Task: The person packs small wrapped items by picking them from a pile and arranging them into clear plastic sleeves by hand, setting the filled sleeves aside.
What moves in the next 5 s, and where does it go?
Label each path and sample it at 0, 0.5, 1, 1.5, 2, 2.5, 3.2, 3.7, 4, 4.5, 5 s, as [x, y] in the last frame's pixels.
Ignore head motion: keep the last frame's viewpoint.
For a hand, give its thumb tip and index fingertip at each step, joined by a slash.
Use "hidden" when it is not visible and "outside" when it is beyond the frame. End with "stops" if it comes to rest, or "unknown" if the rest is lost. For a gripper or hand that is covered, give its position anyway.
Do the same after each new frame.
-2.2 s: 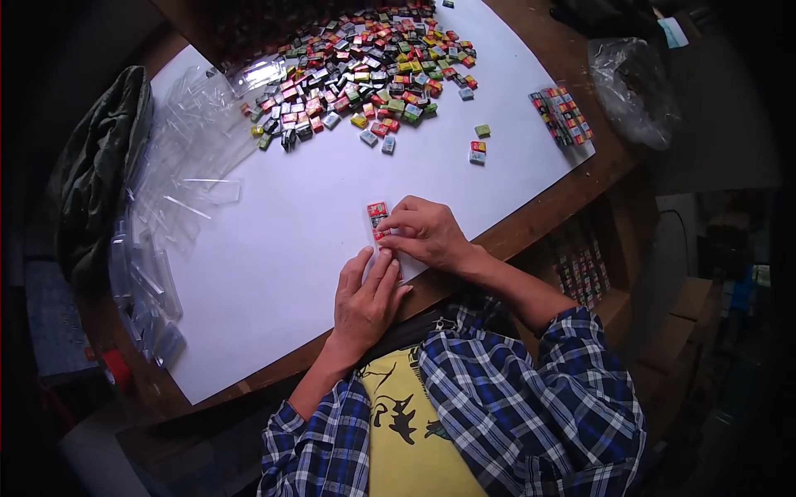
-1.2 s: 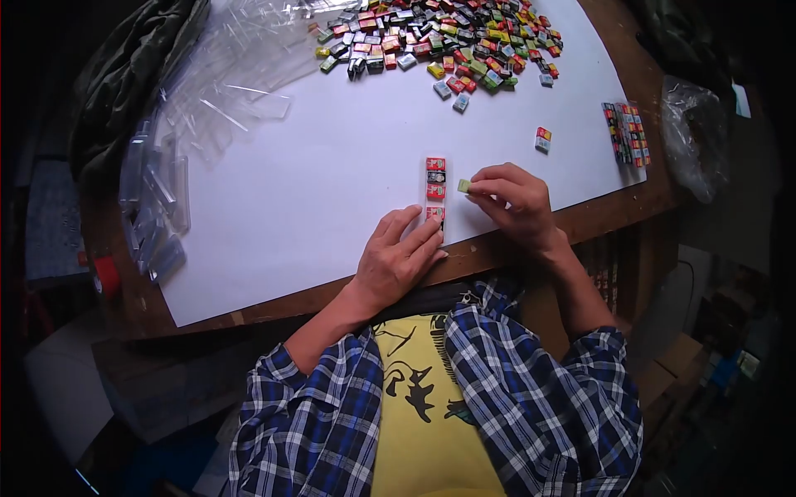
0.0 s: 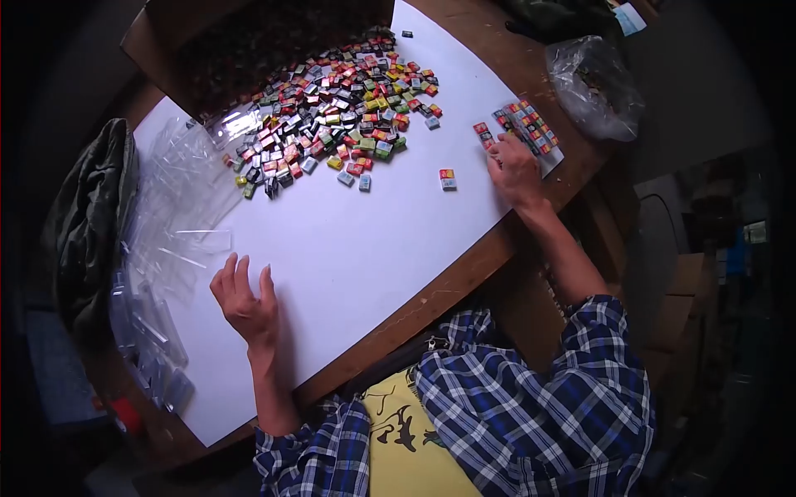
clear plastic sleeve: [203, 241] [200, 243] [181, 244] [187, 244] [308, 293] [333, 297] [332, 298] [335, 296] [338, 295] [335, 289] [335, 286]
pale blue wrapped item: [449, 184] [447, 186] [407, 201] [406, 202] [398, 198] [370, 189] [357, 210] [369, 187] [368, 195] [347, 281] [347, 281]
pale blue wrapped item: [366, 183] [366, 183] [366, 183] [366, 183] [366, 183] [366, 183] [351, 202] [364, 178] [364, 189] [342, 271] [342, 271]
pale blue wrapped item: [308, 164] [308, 164] [308, 164] [308, 164] [308, 164] [308, 164] [308, 164] [308, 164] [308, 164] [308, 164] [326, 198]
left hand: [263, 273]/[250, 259] [245, 257]/[226, 242] [221, 255]/[220, 234] [220, 261]/[225, 245] [323, 333]/[324, 321] [355, 336]/[354, 326] [369, 336]/[360, 329] [371, 331]/[359, 326] [369, 329]/[359, 323] [366, 321]/[359, 312] [369, 320]/[361, 311]
right hand: [490, 159]/[490, 150] [450, 189]/[451, 178] [408, 207]/[410, 196] [412, 209]/[413, 198] [413, 204]/[399, 197] [382, 187]/[370, 185] [362, 213]/[354, 206] [374, 186]/[369, 184] [371, 199]/[368, 194] [335, 226]/[327, 220] [331, 197]/[325, 191]

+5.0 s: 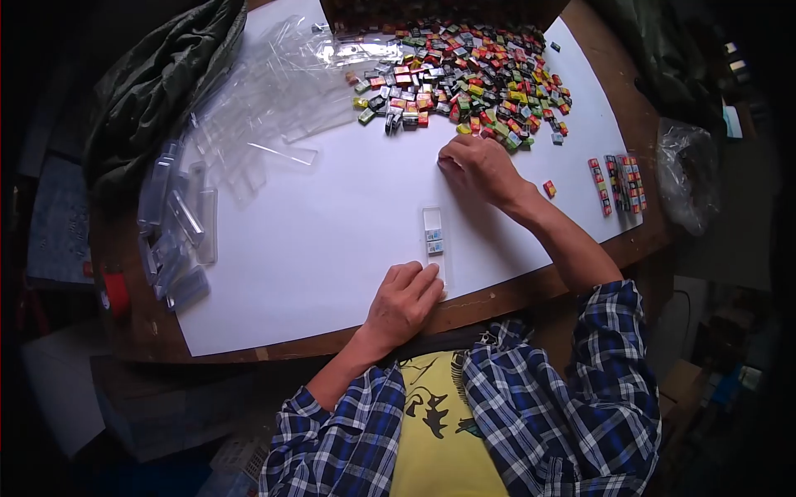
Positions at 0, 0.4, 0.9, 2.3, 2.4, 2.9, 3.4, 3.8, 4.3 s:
pale blue wrapped item: [468, 148] [467, 147] [475, 178] [433, 212] stops
pale blue wrapped item: [443, 159] [461, 159] [471, 183] [435, 224] [435, 224] hidden hidden hidden hidden
black wrapped item: hidden hidden hidden [440, 194] [440, 212] [434, 228] [435, 230] [433, 220] [435, 221]
right hand: [449, 160]/[446, 153] [462, 165]/[471, 160] [468, 190]/[467, 174] [448, 200]/[444, 188] [449, 220]/[444, 207] [443, 233]/[437, 217] [447, 234]/[444, 219] [444, 227]/[441, 215] [443, 225]/[446, 216]

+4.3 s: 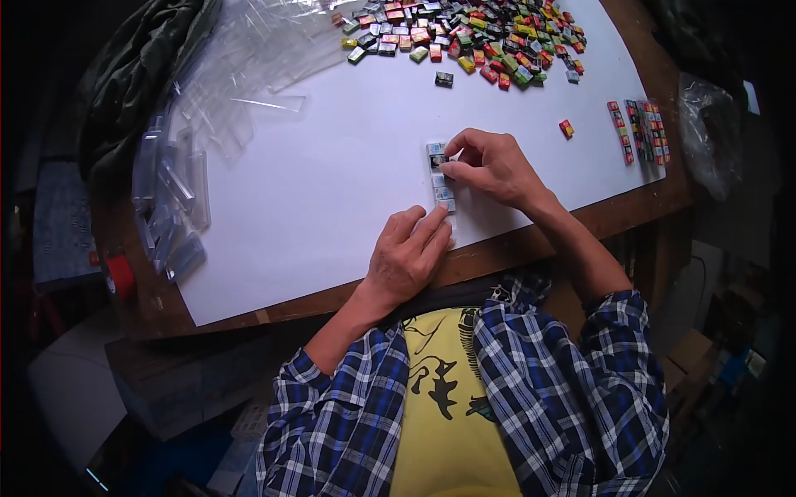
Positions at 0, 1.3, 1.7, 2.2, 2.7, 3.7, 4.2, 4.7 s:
clear plastic sleeve: [442, 186] [443, 188] [442, 190] [442, 188] [442, 192] [621, 126] [624, 132] [624, 132]
clear plastic sleeve: [269, 104] [269, 104] [269, 104] [269, 104] [269, 104] [269, 104] [269, 104] [315, 143]
black wrapped item: [444, 80] [444, 80] [443, 79] [456, 149] [441, 192] hidden hidden hidden
left hand: [444, 239]/[444, 224] [449, 241]/[449, 219] [448, 241]/[446, 221] [448, 240]/[448, 221] [453, 246]/[451, 231] [451, 251]/[462, 244] [368, 177]/[369, 155] [346, 171]/[333, 153]
right hand: [448, 166]/[451, 156] [444, 174]/[448, 170] [450, 92]/[454, 85] [465, 159]/[462, 148] [450, 195]/[451, 184] [619, 140]/[626, 134] [589, 143]/[592, 131] [578, 159]/[582, 147]

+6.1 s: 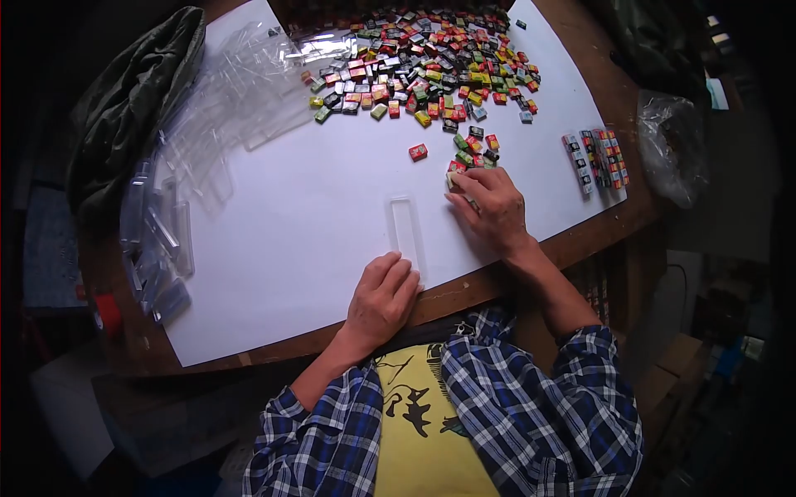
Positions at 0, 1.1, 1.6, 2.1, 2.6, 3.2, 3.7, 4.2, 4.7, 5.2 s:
red and yellow wrapped item: [520, 169] [520, 169] [520, 169] [520, 169] [520, 169] [472, 206] [458, 214] [404, 250] stops
red and yellow wrapped item: [418, 152] [418, 152] [418, 152] [433, 158] [489, 231] [474, 217] [456, 225] [405, 261] stops
red and yellow wrapped item: [456, 166] [455, 163] [404, 222] stops
red and yellow wrapped item: hidden [453, 175] [404, 233] stops
green wrapped item: [453, 180] hidden [476, 200] [476, 200] [476, 200] [476, 200] [476, 200] [476, 200] [467, 197] [401, 219]
right hand: [458, 195]/[456, 179] [457, 179]/[459, 171] [411, 237]/[413, 225] [443, 167]/[437, 156] [497, 235]/[501, 227] [483, 221]/[482, 211] [464, 233]/[470, 222] [413, 264]/[419, 254] [470, 204]/[471, 197] [413, 223]/[410, 217]

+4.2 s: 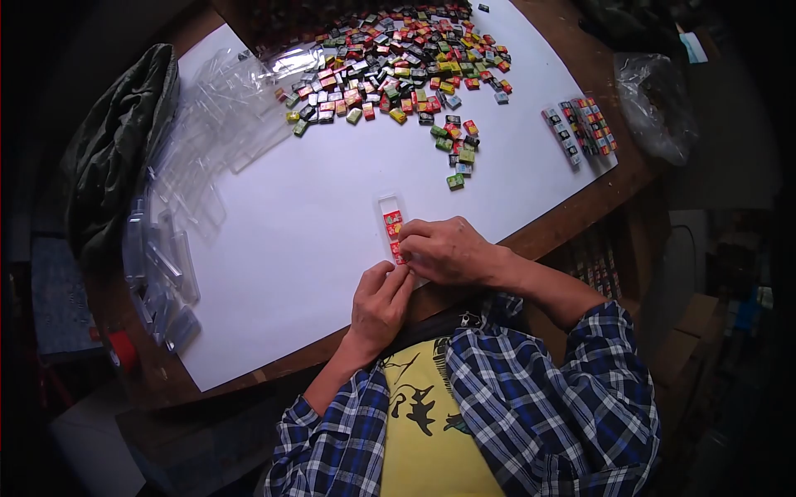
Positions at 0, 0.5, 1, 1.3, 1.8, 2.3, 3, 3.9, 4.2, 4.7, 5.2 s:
green wrapped item: [455, 180] [449, 185] [388, 217] stops
green wrapped item: [444, 144] [444, 144] [444, 144] [444, 144] [443, 144] [443, 144] [443, 145] [398, 252] [406, 250] hidden hidden
left hand: [406, 289]/[410, 270] [406, 284]/[404, 273] [406, 285]/[407, 272] [406, 285]/[404, 272] [406, 284]/[407, 271] [405, 285]/[406, 270] [404, 281]/[405, 271] [405, 282]/[404, 264] [412, 281]/[407, 257] [409, 276]/[406, 252] [408, 276]/[410, 251]
right hand: [408, 259]/[412, 249] [457, 192]/[457, 185] [403, 220]/[398, 214] [398, 219]/[395, 212] [429, 176]/[427, 168] [449, 156]/[452, 148] [441, 154]/[442, 142] [405, 257]/[407, 247] [452, 186]/[453, 178] [476, 158]/[474, 149] [480, 161]/[478, 152]

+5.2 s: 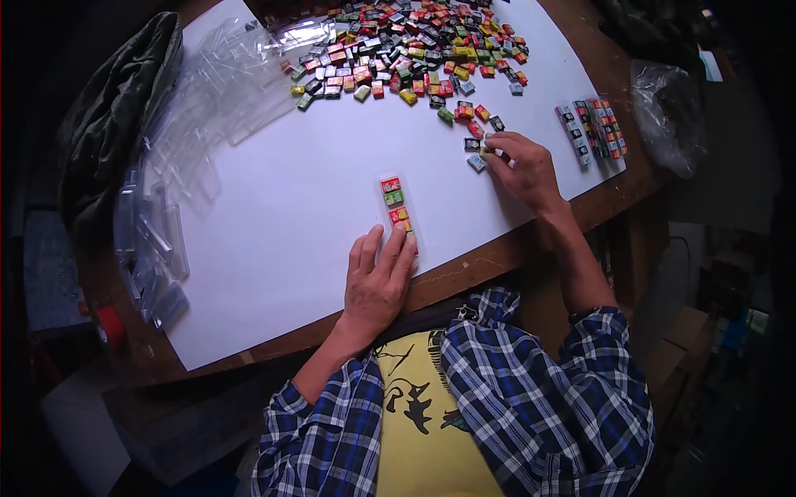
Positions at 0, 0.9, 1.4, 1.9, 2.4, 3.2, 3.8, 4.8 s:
clear plastic sleeve: [399, 217] [399, 223] [398, 221] [416, 212] [574, 128] stops
green wrapped item: [486, 149] [394, 208] [394, 224] hidden hidden hidden hidden hidden
left hand: [407, 263]/[410, 238] [409, 266]/[409, 245] [408, 265]/[408, 246] [423, 286]/[420, 275] [415, 278]/[420, 269] [409, 272]/[408, 260] stops
right hand: [490, 150]/[489, 141] [410, 217]/[404, 210] [406, 222]/[403, 217] [414, 223]/[422, 208] [569, 138]/[575, 132] [333, 131]/[310, 110] [262, 83]/[252, 64] [278, 60]/[277, 57]

